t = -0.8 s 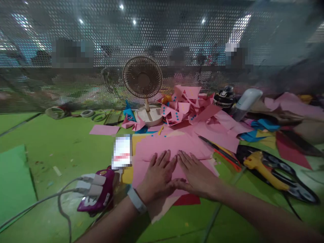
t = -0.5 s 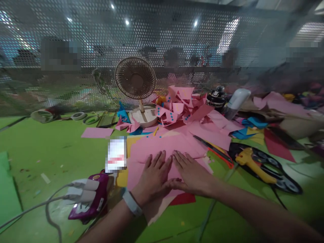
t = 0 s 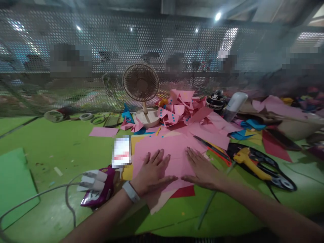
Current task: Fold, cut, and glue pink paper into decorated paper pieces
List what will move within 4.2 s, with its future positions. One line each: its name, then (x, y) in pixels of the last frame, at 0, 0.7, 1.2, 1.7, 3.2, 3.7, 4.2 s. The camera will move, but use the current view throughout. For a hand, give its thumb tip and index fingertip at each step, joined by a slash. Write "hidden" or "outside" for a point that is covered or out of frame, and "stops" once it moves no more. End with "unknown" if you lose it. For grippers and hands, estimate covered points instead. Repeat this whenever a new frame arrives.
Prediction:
left hand: (173, 180)/(171, 156) (162, 186)/(154, 159) (161, 185)/(155, 159) unknown
right hand: (182, 178)/(185, 153) (193, 169)/(196, 153) (163, 162)/(172, 164) (194, 158)/(203, 160) (172, 162)/(182, 162) (172, 162)/(183, 163) (178, 160)/(178, 158)

